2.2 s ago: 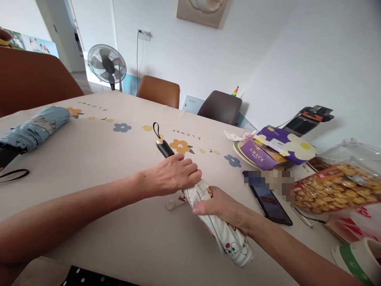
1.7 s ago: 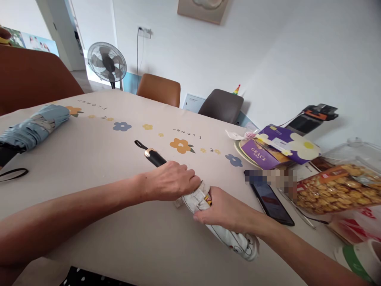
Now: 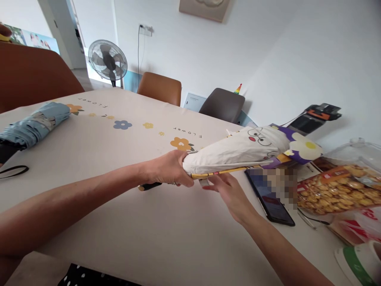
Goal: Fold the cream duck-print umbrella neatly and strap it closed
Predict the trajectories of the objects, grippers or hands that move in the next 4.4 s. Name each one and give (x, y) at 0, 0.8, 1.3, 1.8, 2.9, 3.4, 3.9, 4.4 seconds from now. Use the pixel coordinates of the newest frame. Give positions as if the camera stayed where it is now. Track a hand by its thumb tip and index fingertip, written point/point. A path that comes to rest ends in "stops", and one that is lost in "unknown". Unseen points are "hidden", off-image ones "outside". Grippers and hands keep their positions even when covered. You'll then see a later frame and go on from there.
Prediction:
cream duck-print umbrella: (217, 157) (199, 157) (194, 172) (197, 171) (182, 159) (187, 160) (192, 164) (190, 162)
left hand: (189, 182)/(194, 173) (182, 171)/(182, 163) (179, 167)/(184, 167) (179, 166)/(196, 150) (194, 166)/(189, 165) (196, 166)/(191, 169) (179, 158)/(181, 160) (178, 164)/(178, 168)
right hand: (206, 175)/(199, 171) (206, 194)/(201, 217) (198, 163)/(200, 185) (199, 178)/(191, 163) (191, 178)/(192, 175) (180, 184)/(184, 187) (190, 179)/(182, 179) (192, 190)/(179, 183)

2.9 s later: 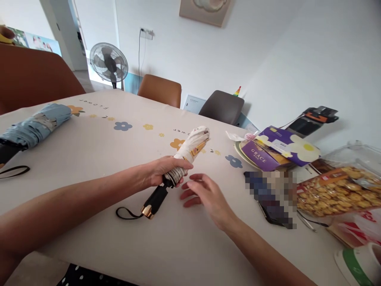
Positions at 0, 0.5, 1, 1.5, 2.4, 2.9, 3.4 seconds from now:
cream duck-print umbrella: (182, 160) (187, 161) (191, 165) (190, 163) (193, 165) (148, 207) outside
left hand: (193, 167)/(188, 166) (195, 167)/(191, 170) (179, 159)/(181, 162) (178, 165)/(178, 169) (194, 173)/(183, 192) (165, 257)/(168, 238) outside
right hand: (190, 179)/(191, 176) (180, 185)/(183, 188) (189, 179)/(182, 180) (191, 191)/(179, 184) (181, 200)/(176, 200) outside/(147, 279) outside

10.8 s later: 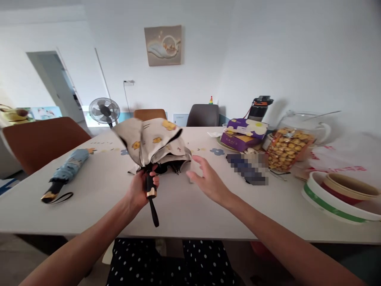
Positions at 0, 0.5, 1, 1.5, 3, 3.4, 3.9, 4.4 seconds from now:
cream duck-print umbrella: (154, 147) (160, 149) (164, 149) (164, 148) (158, 149) (154, 150) (156, 151) (159, 151)
left hand: (147, 168)/(154, 165) (164, 165)/(164, 166) (161, 160)/(166, 161) (163, 162)/(166, 162) (161, 160)/(166, 164) (161, 158)/(168, 164) (160, 157)/(168, 164) (157, 156)/(168, 162)
right hand: (190, 171)/(192, 157) (168, 152)/(164, 144) (163, 162)/(160, 156) (168, 161)/(163, 154) (154, 125)/(158, 125) (145, 128)/(148, 129) (148, 132)/(147, 134) (161, 150)/(155, 148)

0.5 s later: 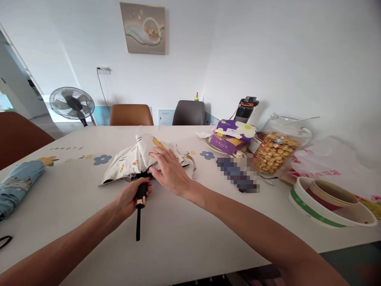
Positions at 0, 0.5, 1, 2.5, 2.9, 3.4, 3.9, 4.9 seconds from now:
left hand: (150, 179)/(149, 180) (145, 172)/(151, 173) (148, 175)/(152, 175) (145, 172)/(152, 177) (145, 171)/(153, 177) (144, 170)/(154, 177) (140, 168)/(154, 173) (139, 169)/(146, 176)
right hand: (153, 168)/(149, 157) (148, 175)/(144, 168) (153, 174)/(147, 166) (135, 129)/(140, 129) (122, 133)/(126, 134) (126, 140)/(125, 141) (144, 160)/(138, 157) (147, 170)/(142, 167)

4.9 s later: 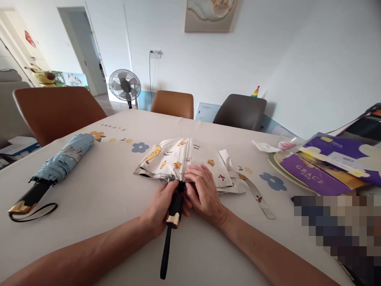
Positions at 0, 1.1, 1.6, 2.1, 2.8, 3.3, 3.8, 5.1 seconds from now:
cream duck-print umbrella: (183, 164) (181, 164) (181, 165) (183, 166) (180, 166) (181, 166) (173, 166) (178, 166)
right hand: (190, 184)/(184, 178) (192, 186)/(180, 181) (194, 179)/(186, 173) (223, 167)/(228, 176) (222, 154)/(224, 161) (204, 128)/(207, 134) unknown

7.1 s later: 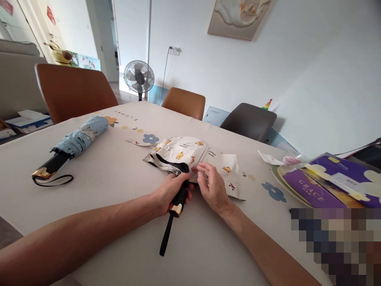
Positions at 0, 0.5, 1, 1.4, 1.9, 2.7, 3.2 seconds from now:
right hand: (201, 173)/(199, 165) (203, 169)/(198, 164) (181, 151)/(179, 150) (177, 136)/(174, 139) (181, 128)/(177, 127) (239, 159)/(237, 161) (233, 166)/(241, 175)

